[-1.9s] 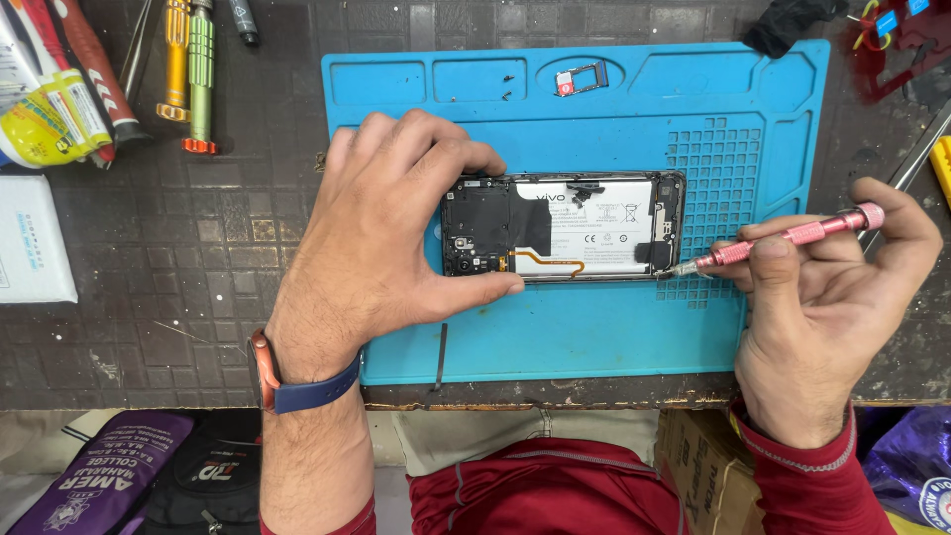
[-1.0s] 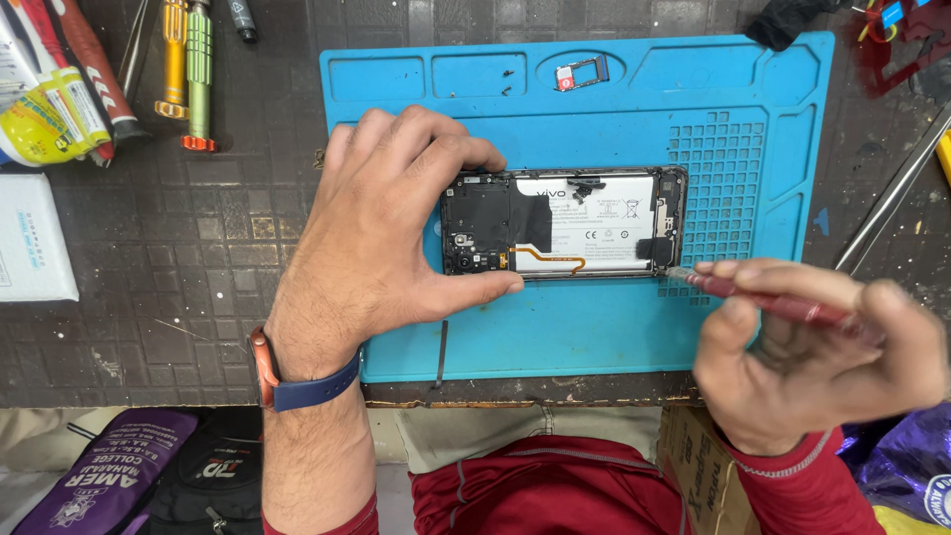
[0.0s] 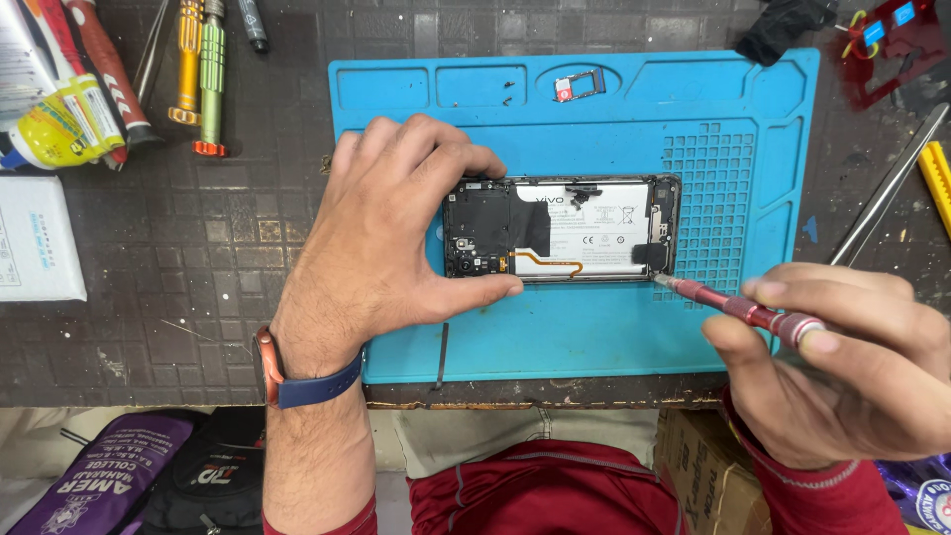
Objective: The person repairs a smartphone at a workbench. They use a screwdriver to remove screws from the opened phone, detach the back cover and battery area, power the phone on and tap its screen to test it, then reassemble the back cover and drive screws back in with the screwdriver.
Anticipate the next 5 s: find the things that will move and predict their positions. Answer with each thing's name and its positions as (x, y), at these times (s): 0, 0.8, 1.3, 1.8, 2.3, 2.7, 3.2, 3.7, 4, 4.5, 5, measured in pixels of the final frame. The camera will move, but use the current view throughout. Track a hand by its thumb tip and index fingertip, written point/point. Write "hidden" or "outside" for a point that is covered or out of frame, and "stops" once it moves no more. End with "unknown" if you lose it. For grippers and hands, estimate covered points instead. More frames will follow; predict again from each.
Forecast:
pink precision screwdriver: (739, 308) (721, 319) (713, 325) (717, 288) (689, 258) (682, 261) (661, 267) (735, 252) (814, 165) (786, 142) (773, 143)
left hand: (511, 290)/(494, 177) (486, 304)/(465, 180) (492, 288)/(467, 166) (494, 279)/(468, 176) (555, 298)/(534, 256) (538, 265)/(525, 246) (531, 263)/(511, 243) (534, 289)/(524, 222) (552, 274)/(543, 213) stops
right hand: (711, 318)/(820, 329) (694, 330)/(820, 342) (669, 310)/(800, 340) (681, 289)/(814, 300) (669, 263)/(806, 264) (649, 252)/(790, 268) (632, 252)/(750, 281) (699, 249)/(803, 238) (775, 167)/(904, 151) (750, 141)/(869, 116) (740, 146)/(855, 116)

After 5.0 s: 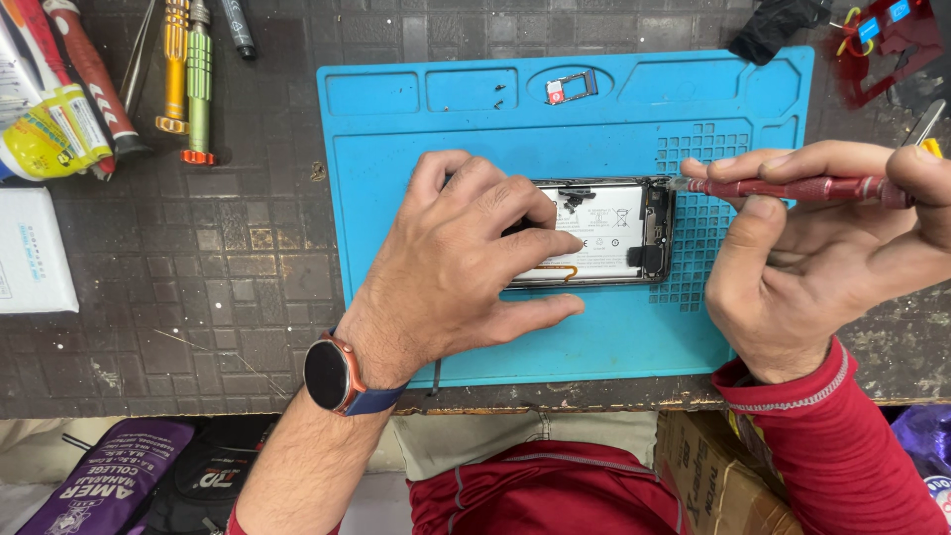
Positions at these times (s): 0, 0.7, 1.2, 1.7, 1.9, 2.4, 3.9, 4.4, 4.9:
pink precision screwdriver: (788, 189) (772, 188) (753, 190) (765, 195) (779, 195) (771, 200) (687, 126) (446, 20) (499, 48)
left hand: (571, 307)/(567, 245) (577, 303)/(577, 242) (574, 317)/(571, 256) (567, 315)/(566, 242) (569, 327)/(569, 246) (559, 331)/(562, 245) (376, 159)/(351, 151) (366, 146)/(336, 118) (403, 175)/(378, 118)
right hand: (753, 187)/(870, 172) (742, 189)/(864, 170) (729, 207)/(845, 190) (733, 217)/(873, 187) (747, 212)/(897, 185) (747, 215)/(899, 188) (629, 149)/(793, 77) (431, 53)/outside (476, 68)/outside

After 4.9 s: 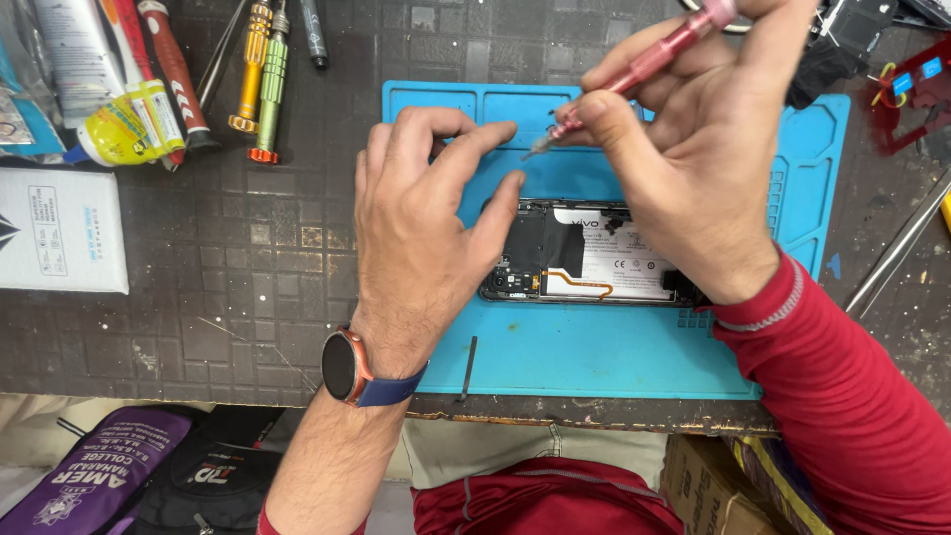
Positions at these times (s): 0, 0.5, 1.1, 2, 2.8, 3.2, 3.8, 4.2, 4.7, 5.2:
pink precision screwdriver: (632, 77) (855, 221) (864, 209) (839, 273) (873, 279) (881, 280) (855, 269) (858, 279) (851, 274) (687, 78)
left hand: (514, 183)/(504, 130) (624, 238)/(634, 193) (643, 237)/(658, 204) (644, 273)/(655, 204) (631, 330)/(655, 207) (633, 334)/(653, 204) (623, 333)/(642, 203) (622, 336)/(640, 207) (612, 336)/(627, 206) (591, 323)/(599, 197)
right hand: (600, 93)/outside (848, 213)/(947, 169) (844, 202)/(950, 164) (804, 271)/(945, 275) (841, 272)/outside (847, 282)/outside (831, 279)/outside (817, 280)/outside (798, 268)/outside (656, 114)/(785, 55)

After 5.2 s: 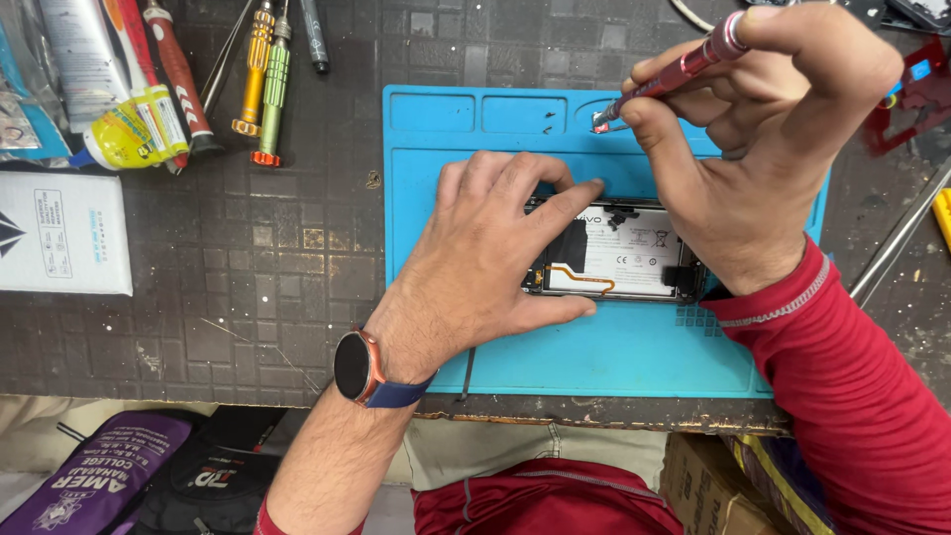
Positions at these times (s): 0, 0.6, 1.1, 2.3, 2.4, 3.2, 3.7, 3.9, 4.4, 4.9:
pink precision screwdriver: (672, 74) (664, 90) (580, 136) (550, 134) (548, 133) (541, 127) (549, 125) (552, 128) (523, 163) (485, 207)
left hand: (585, 311)/(591, 188) (537, 317)/(533, 174) (495, 232)/(481, 194) (437, 223)/(439, 183) (436, 223)/(439, 184) (453, 216)/(453, 178) (459, 212)/(459, 176) (458, 210)/(461, 178) (459, 219)/(453, 181) (480, 234)/(478, 200)
right hand: (644, 109)/(760, 51) (642, 127)/(776, 17) (564, 146)/(633, 60) (539, 147)/(594, 64) (536, 147)/(587, 65) (534, 139)/(580, 55) (543, 140)/(587, 65) (538, 146)/(586, 83) (468, 212)/(428, 182) (485, 235)/(510, 187)

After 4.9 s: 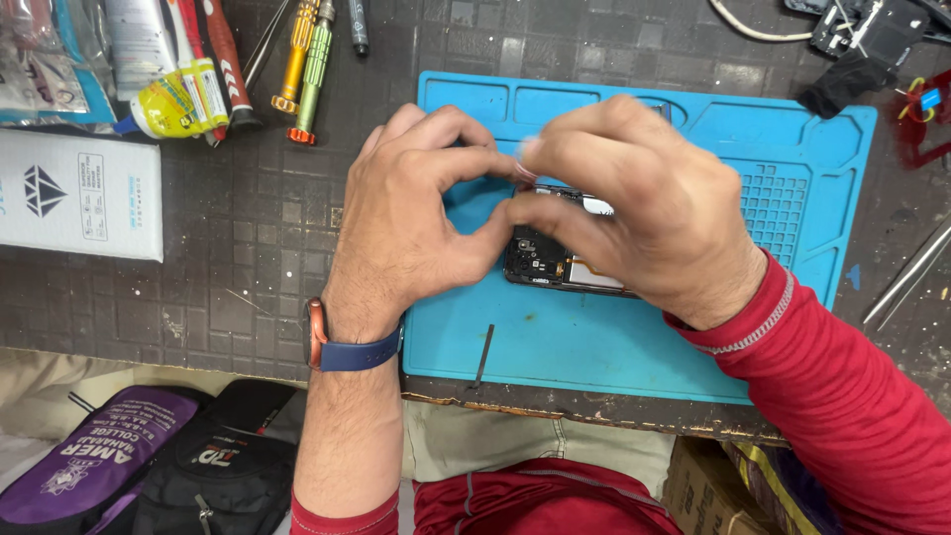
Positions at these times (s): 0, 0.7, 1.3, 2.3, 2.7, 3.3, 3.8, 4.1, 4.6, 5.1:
pink precision screwdriver: (525, 172) (551, 171) (543, 176) (538, 174) (530, 180) (652, 72) (720, 62) (688, 76) (691, 92) (691, 107)
left hand: (509, 211)/(510, 177) (514, 216)/(518, 182) (518, 215)/(520, 177) (520, 211)/(518, 176) (518, 212)/(517, 174) (511, 211)/(521, 181) (521, 212)/(528, 185) (525, 210)/(528, 182) (560, 184)/(554, 129) (584, 201)/(582, 170)
right hand: (519, 206)/(555, 147) (532, 197)/(569, 140) (532, 197)/(563, 155) (518, 202)/(553, 161) (516, 200)/(538, 164) (617, 122)/(706, 46) (691, 81)/outside (670, 87)/(774, 50) (651, 118)/(775, 56) (653, 129)/(829, 27)

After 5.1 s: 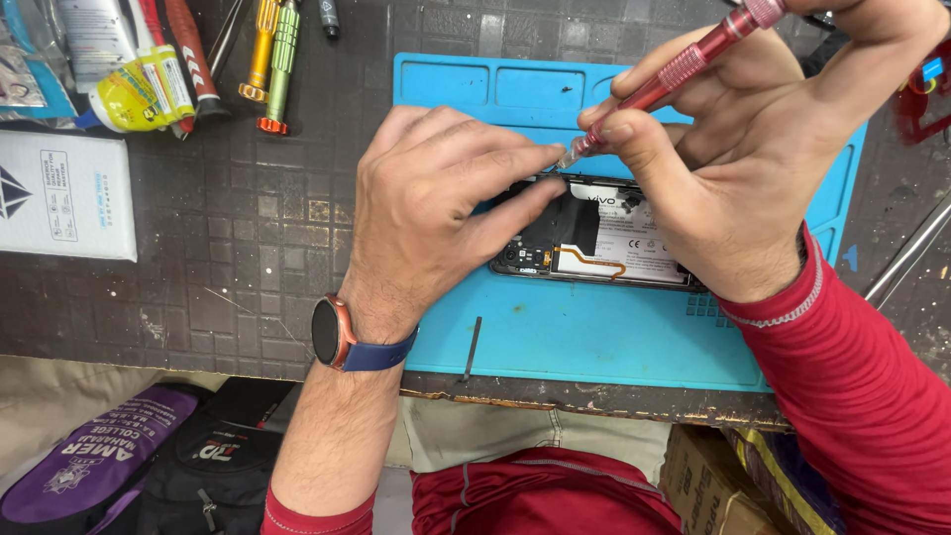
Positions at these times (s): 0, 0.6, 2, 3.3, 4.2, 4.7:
pink precision screwdriver: (667, 83) (665, 82) (654, 91) (583, 150) (528, 175) (534, 177)
left hand: (554, 190)/(550, 156) (551, 186)/(536, 171) (541, 184)/(526, 179) (469, 140)/(461, 134) (453, 139)/(444, 134) (458, 140)/(450, 135)
right hand: (626, 108)/outside (621, 100)/outside (626, 101)/outside (554, 172)/(653, 54) (508, 207)/(560, 92) (514, 210)/(571, 102)

